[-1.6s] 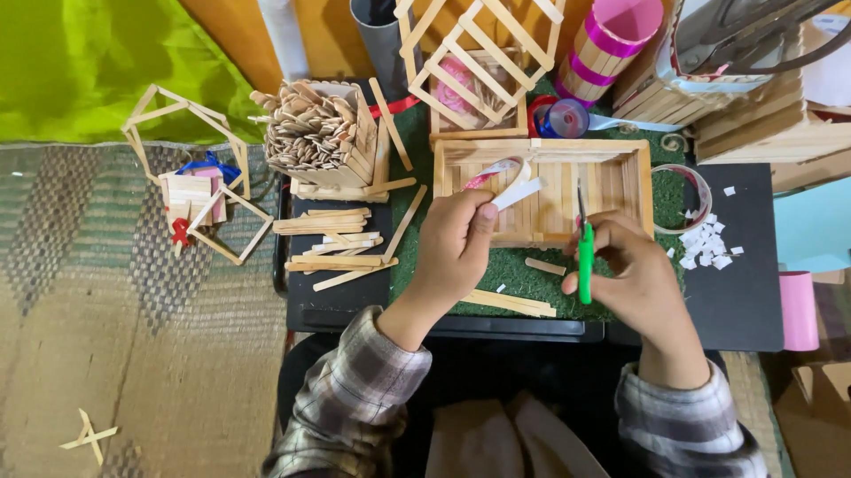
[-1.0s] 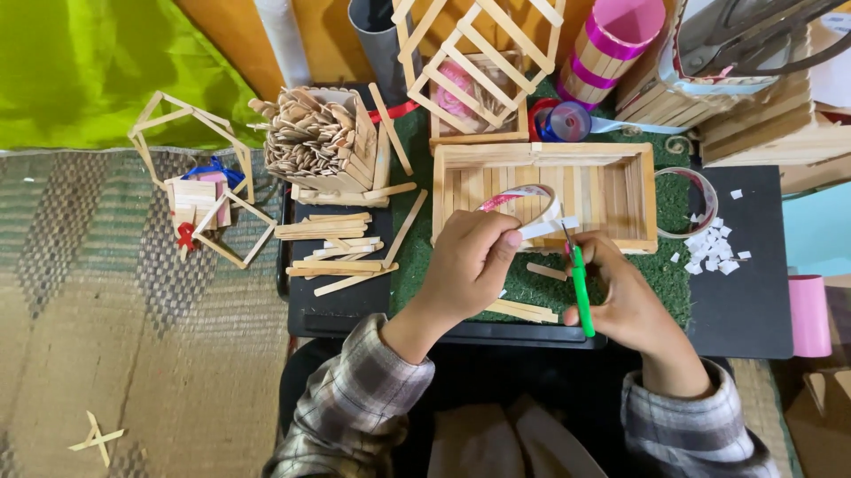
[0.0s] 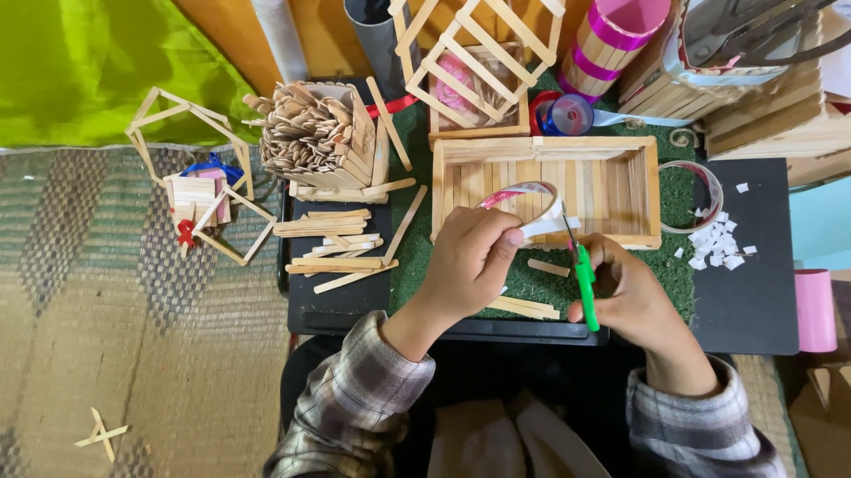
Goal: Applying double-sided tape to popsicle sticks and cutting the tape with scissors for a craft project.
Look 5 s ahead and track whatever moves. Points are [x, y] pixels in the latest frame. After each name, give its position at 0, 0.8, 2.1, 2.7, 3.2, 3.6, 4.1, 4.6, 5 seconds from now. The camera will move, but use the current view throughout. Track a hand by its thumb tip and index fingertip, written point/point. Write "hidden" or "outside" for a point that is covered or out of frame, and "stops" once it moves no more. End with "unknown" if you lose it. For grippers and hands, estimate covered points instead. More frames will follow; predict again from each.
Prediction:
green-handled scissors: [581, 270] [577, 261] [588, 254] [568, 266] [579, 287] [573, 295] [580, 289] stops
left hand: [517, 230]/[522, 244] [514, 228]/[519, 236] [515, 222]/[517, 218] [528, 228]/[535, 229] [524, 237]/[532, 256] [509, 223]/[526, 212] stops
right hand: [566, 318]/[592, 279] [566, 315]/[584, 282] [582, 290]/[625, 273] [583, 303]/[611, 272] [600, 324]/[616, 284] [596, 334]/[612, 269] [597, 300]/[613, 276] [524, 310]/[522, 304] [522, 308]/[532, 309]

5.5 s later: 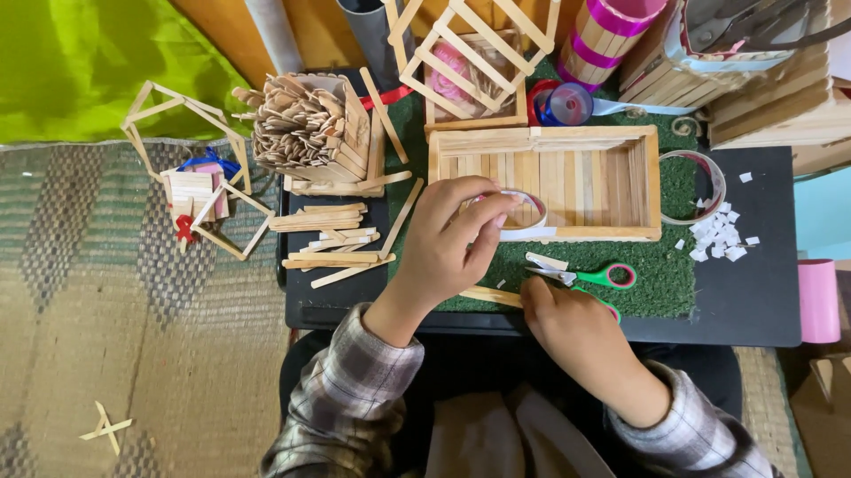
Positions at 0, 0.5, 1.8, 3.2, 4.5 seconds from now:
wooden popsicle stick: [505, 295] [539, 246] [533, 241] [563, 264] [556, 271]
left hand: [497, 212]/[514, 199] [463, 198]/[467, 160] [515, 230]/[491, 175] [551, 286]/[570, 241] [553, 278]/[579, 241]
right hand: [537, 300]/[543, 308] [573, 268]/[577, 264] [541, 283]/[548, 266] [619, 248]/[613, 246] [619, 237]/[602, 227]

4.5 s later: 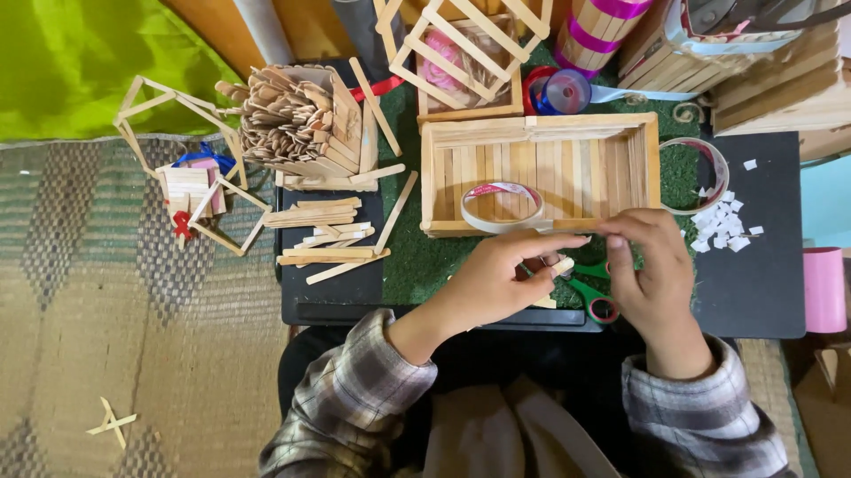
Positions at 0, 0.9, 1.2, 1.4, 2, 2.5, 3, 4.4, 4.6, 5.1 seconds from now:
wooden popsicle stick: [549, 270] [481, 257] [482, 252] [481, 240] [523, 221] [521, 229] [511, 246] [514, 240] [509, 235] [517, 243]
left hand: [551, 273]/[578, 234] [481, 217]/[476, 169] [473, 202]/[441, 168] [470, 203]/[431, 170] [545, 242]/[499, 173] [554, 257]/[512, 182] [544, 254]/[522, 186] [535, 264]/[542, 186] [532, 259]/[533, 181] [539, 269]/[545, 189]
right hand: [620, 229]/[602, 220] [493, 318]/[491, 304] [511, 311]/[510, 295] [524, 296]/[516, 282] [554, 264]/[550, 264] [564, 266]/[550, 256] [581, 257]/[572, 244] [552, 277]/[547, 276] [555, 277]/[548, 271] [549, 289]/[546, 290]

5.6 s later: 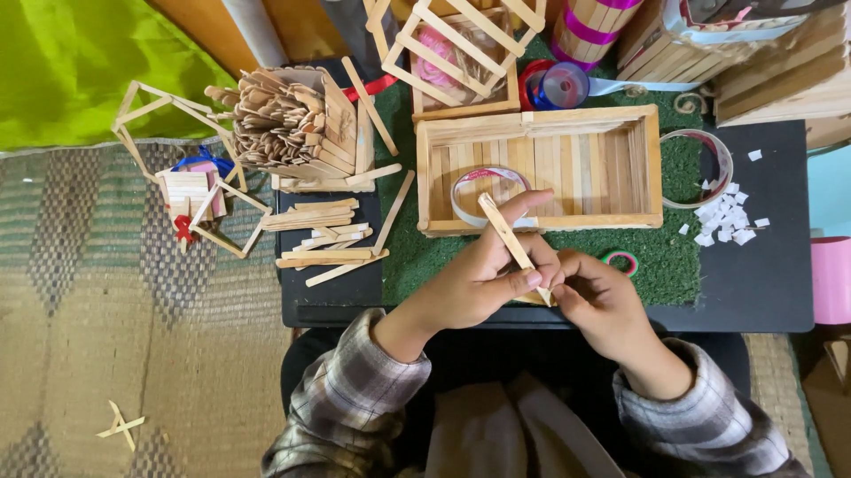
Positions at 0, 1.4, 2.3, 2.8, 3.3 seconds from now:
wooden popsicle stick: [516, 248] [514, 243] [510, 231] [487, 214] [488, 233]
left hand: [546, 278]/[554, 191] [539, 255]/[541, 185] [534, 244]/[520, 181] [514, 228]/[496, 162] [532, 257]/[508, 176]
right hand: [554, 288]/[552, 292] [563, 258]/[555, 263] [577, 257]/[566, 263] [623, 251]/[598, 251] [574, 262]/[575, 259]

